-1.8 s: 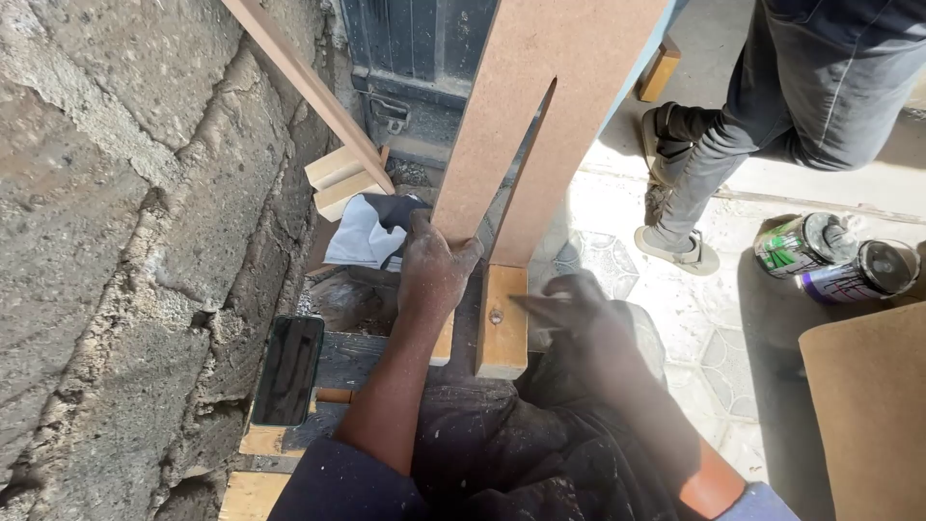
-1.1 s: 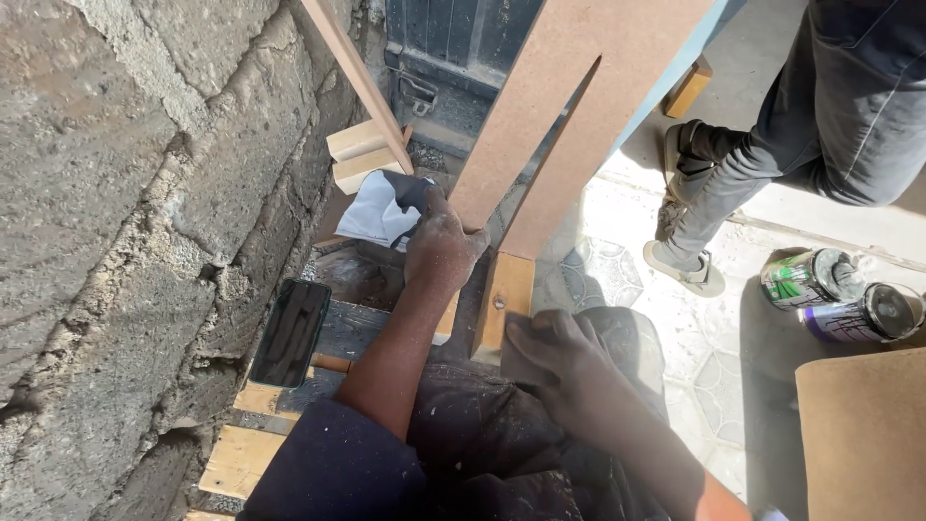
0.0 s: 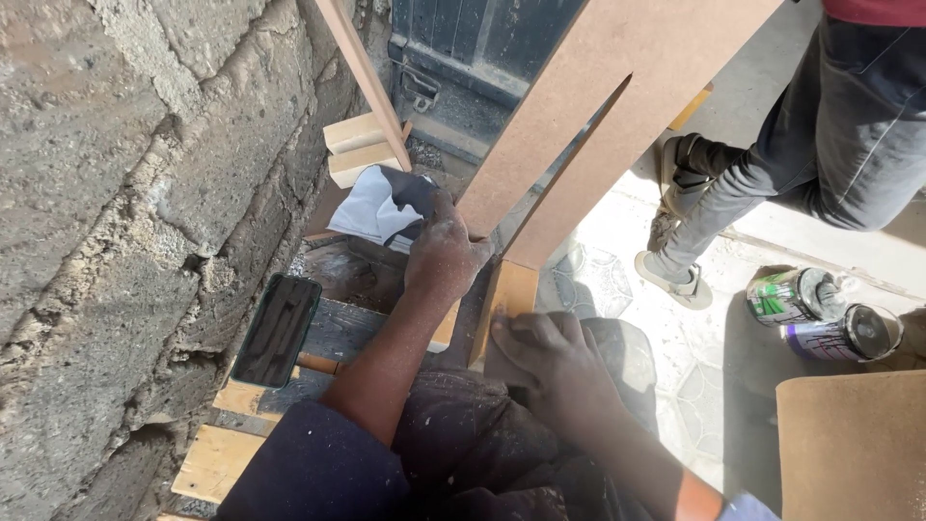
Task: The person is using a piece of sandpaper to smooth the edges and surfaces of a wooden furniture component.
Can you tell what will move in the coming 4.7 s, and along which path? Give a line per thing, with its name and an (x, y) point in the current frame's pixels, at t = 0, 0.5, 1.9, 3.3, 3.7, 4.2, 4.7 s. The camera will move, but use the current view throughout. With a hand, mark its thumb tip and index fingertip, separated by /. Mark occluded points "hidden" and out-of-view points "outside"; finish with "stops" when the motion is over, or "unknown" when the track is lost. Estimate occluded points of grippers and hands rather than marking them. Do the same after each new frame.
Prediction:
slotted wooden panel with two block feet: (550, 123) (550, 124) (519, 117) (498, 107) (510, 113) (519, 123) (522, 119)
small folded piece of sandpaper: (505, 355) (506, 357) (513, 389) (527, 293) (515, 290) (511, 302) (513, 336)
left hand: (481, 243)/(450, 206) (486, 251)/(455, 195) (466, 264)/(434, 211) (464, 263)/(427, 202) (468, 261)/(436, 208) (473, 252)/(446, 213) (472, 266)/(437, 216)
right hand: (530, 378)/(496, 337) (528, 383)/(491, 328) (546, 402)/(497, 370) (544, 324)/(516, 289) (544, 315)/(507, 284) (540, 325)/(506, 293) (544, 359)/(501, 327)

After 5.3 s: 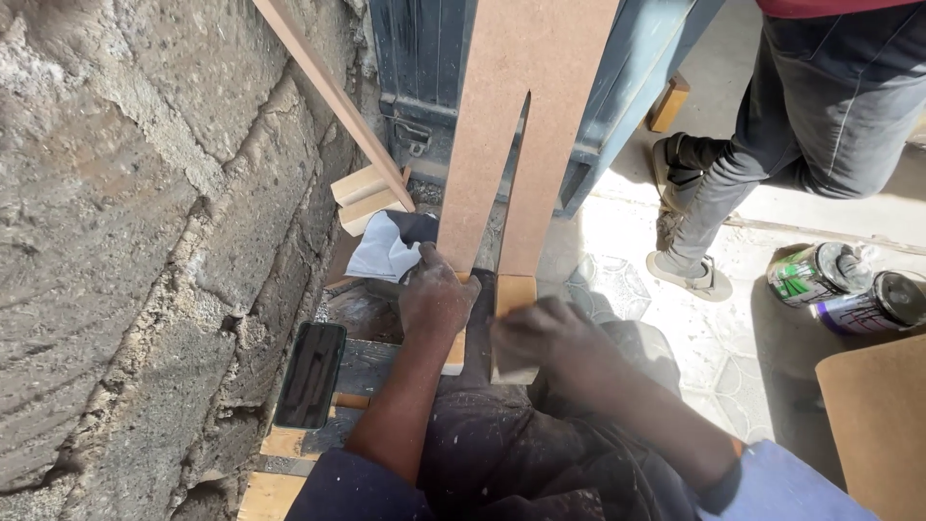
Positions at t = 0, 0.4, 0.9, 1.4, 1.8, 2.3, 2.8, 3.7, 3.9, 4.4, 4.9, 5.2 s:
slotted wooden panel with two block feet: (482, 148) (481, 146) (471, 143) (455, 140) (458, 148) (455, 155) (517, 157) (445, 160) (446, 162) (471, 159) (500, 159) (516, 158)
small folded piece of sandpaper: (512, 347) (540, 330) (533, 360) (548, 344) (497, 386) (490, 395) (464, 343) (459, 354) (476, 384) (495, 368) (503, 404) (462, 355)
left hand: (468, 278)/(429, 253) (474, 286)/(434, 252) (474, 265)/(427, 256) (467, 270)/(426, 272) (464, 272)/(433, 264) (466, 287)/(447, 283) (445, 244)/(487, 267) (409, 247)/(468, 260) (409, 251)/(469, 255) (425, 255)/(477, 258) (439, 251)/(487, 269) (444, 252)/(489, 261)
right hand: (576, 352)/(491, 333) (555, 354)/(517, 314) (520, 390)/(521, 323) (537, 365)/(546, 310) (503, 429)/(501, 345) (491, 438)/(494, 360) (458, 378)/(469, 317) (476, 388)/(461, 332) (495, 421)/(483, 356) (519, 398)/(508, 344) (522, 430)/(501, 378) (502, 383)/(467, 337)

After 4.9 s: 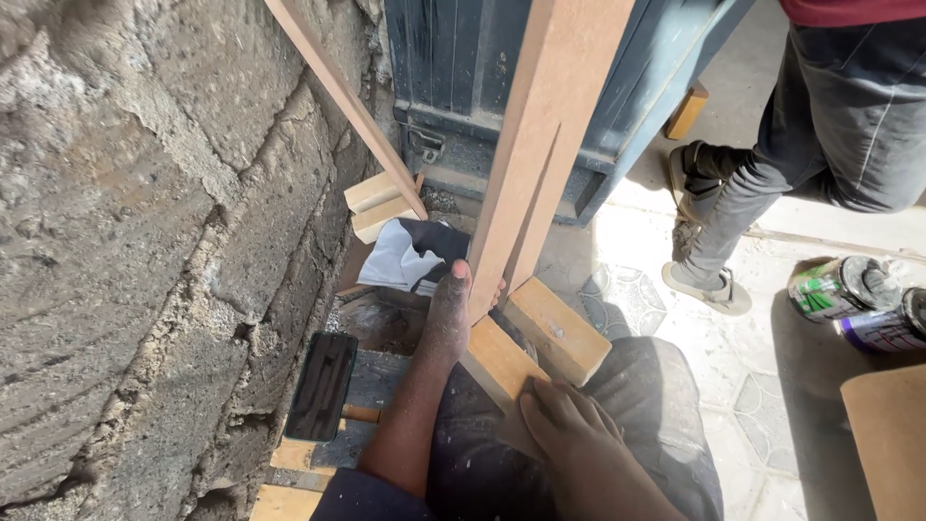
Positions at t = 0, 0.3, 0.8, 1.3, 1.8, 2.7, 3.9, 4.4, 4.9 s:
slotted wooden panel with two block feet: (521, 174) (538, 172) (460, 170) (514, 173) (501, 174) (538, 197) (491, 169) stops
small folded piece of sandpaper: (521, 427) (479, 374) (467, 359) (476, 389) (494, 409) (499, 413) (516, 407) (489, 343) (492, 334)
left hand: (457, 267)/(505, 285) (462, 268)/(508, 276) (420, 265)/(489, 285) (449, 268)/(500, 293) (444, 261)/(499, 268) (472, 268)/(505, 299) (438, 266)/(493, 276) (442, 267)/(497, 278) (440, 258)/(495, 277)
right hand: (541, 455)/(519, 399) (521, 405)/(485, 356) (465, 395)/(469, 336) (499, 422)/(479, 363) (528, 441)/(496, 383) (541, 443)/(502, 385) (538, 445)/(525, 374) (489, 367)/(482, 337) (498, 348)/(475, 316)

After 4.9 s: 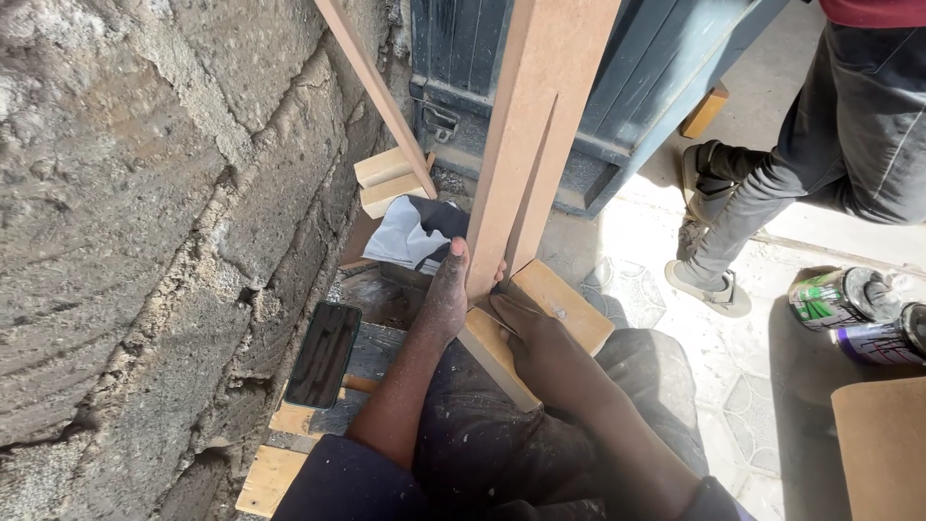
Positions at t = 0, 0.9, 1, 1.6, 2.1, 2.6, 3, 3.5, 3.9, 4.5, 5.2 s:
slotted wooden panel with two block feet: (517, 155) (540, 162) (547, 164) (498, 160) (517, 155) (560, 164) (562, 171) (559, 167) (522, 151) (531, 146) (549, 153)
small folded piece of sandpaper: (501, 317) (513, 398) (531, 388) (558, 371) (517, 329) (512, 324) (528, 350) (497, 326) (511, 334) (497, 335) (490, 337)
left hand: (454, 237)/(506, 262) (463, 256)/(512, 272) (468, 256)/(512, 277) (448, 248)/(493, 267) (441, 261)/(490, 283) (467, 267)/(489, 287) (464, 276)/(497, 298) (467, 281)/(489, 290) (450, 279)/(475, 286) (454, 270)/(473, 285) (465, 274)/(500, 289)
right hand: (505, 332)/(485, 298) (546, 430)/(511, 377) (532, 404)/(520, 373) (539, 384)/(553, 340) (498, 338)/(524, 314) (487, 323)/(511, 306) (503, 359)/(516, 349) (470, 320)/(497, 309) (487, 338)/(497, 294) (470, 310)/(492, 301) (462, 337)/(492, 321)

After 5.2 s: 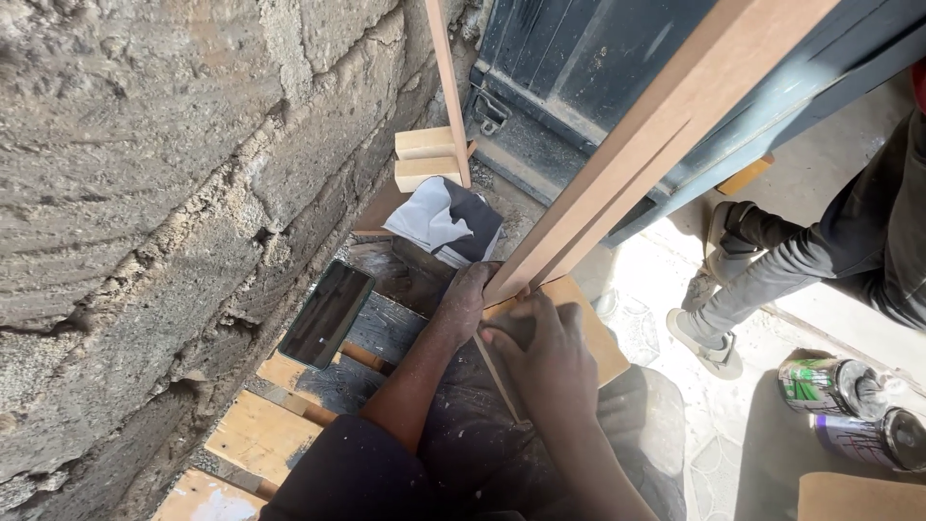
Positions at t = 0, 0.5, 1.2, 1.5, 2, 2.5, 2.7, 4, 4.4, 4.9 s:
slotted wooden panel with two block feet: (613, 168) (582, 149) (607, 159) (619, 167) (613, 165) (620, 162) (628, 169) (606, 163) (596, 163) (561, 155)
small folded piece of sandpaper: (511, 339) (588, 372) (540, 338) (570, 413) (521, 397) (537, 450) (513, 406) (491, 343) (488, 352) (514, 361)
left hand: (495, 269)/(526, 293) (507, 269)/(519, 297) (487, 269)/(520, 292) (508, 273)/(521, 284) (497, 272)/(520, 300) (508, 275)/(526, 299) (512, 282)/(521, 298) (515, 291)/(526, 299) (510, 280)/(525, 285) (501, 275)/(513, 289)
right hand: (483, 332)/(515, 322) (606, 379)/(604, 409) (545, 351)/(528, 308) (550, 433)/(549, 348) (509, 427)/(530, 367) (517, 483)/(542, 416) (502, 434)/(515, 385) (490, 372)/(491, 324) (486, 382)/(489, 334) (501, 383)/(521, 340)

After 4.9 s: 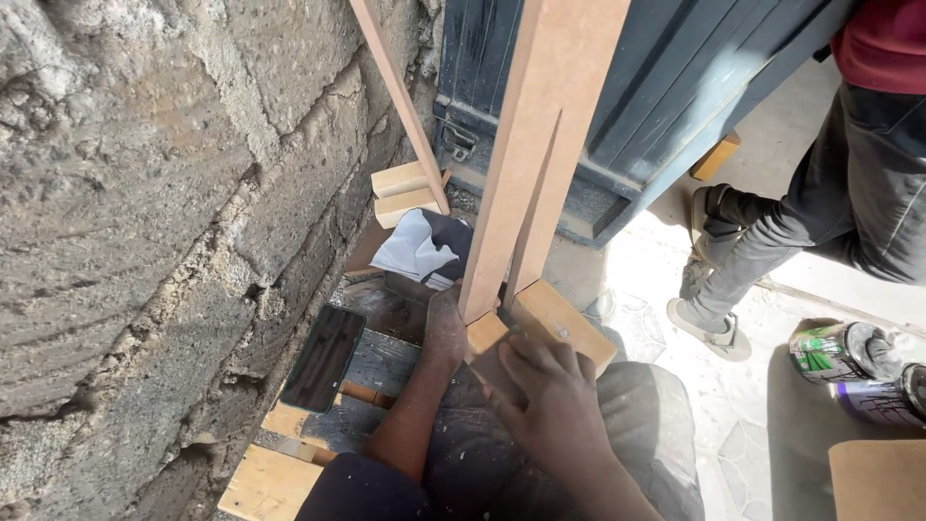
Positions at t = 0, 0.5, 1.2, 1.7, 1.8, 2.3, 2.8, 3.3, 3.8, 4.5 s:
slotted wooden panel with two block feet: (518, 171) (552, 173) (561, 163) (591, 163) (591, 168) (578, 170) (575, 185) (566, 176) (560, 183) (543, 187)
small folded piece of sandpaper: (498, 370) (540, 347) (510, 322) (593, 426) (580, 433) (552, 399) (542, 404) (509, 347) (542, 374) (585, 381)
left hand: (481, 291)/(494, 303) (460, 286)/(482, 310) (466, 274)/(481, 297) (504, 299)/(505, 298) (505, 304)/(505, 300) (503, 306)/(503, 301) (473, 283)/(489, 306) (460, 273)/(495, 311) (458, 274)/(498, 303) (451, 275)/(493, 304)
right hand: (487, 394)/(502, 350) (533, 347)/(513, 355) (515, 327)/(499, 324) (601, 401)/(584, 391) (585, 407)/(586, 345) (515, 401)/(555, 342) (498, 403)/(565, 362) (475, 336)/(536, 302) (506, 377)/(559, 356) (587, 398)/(610, 334)

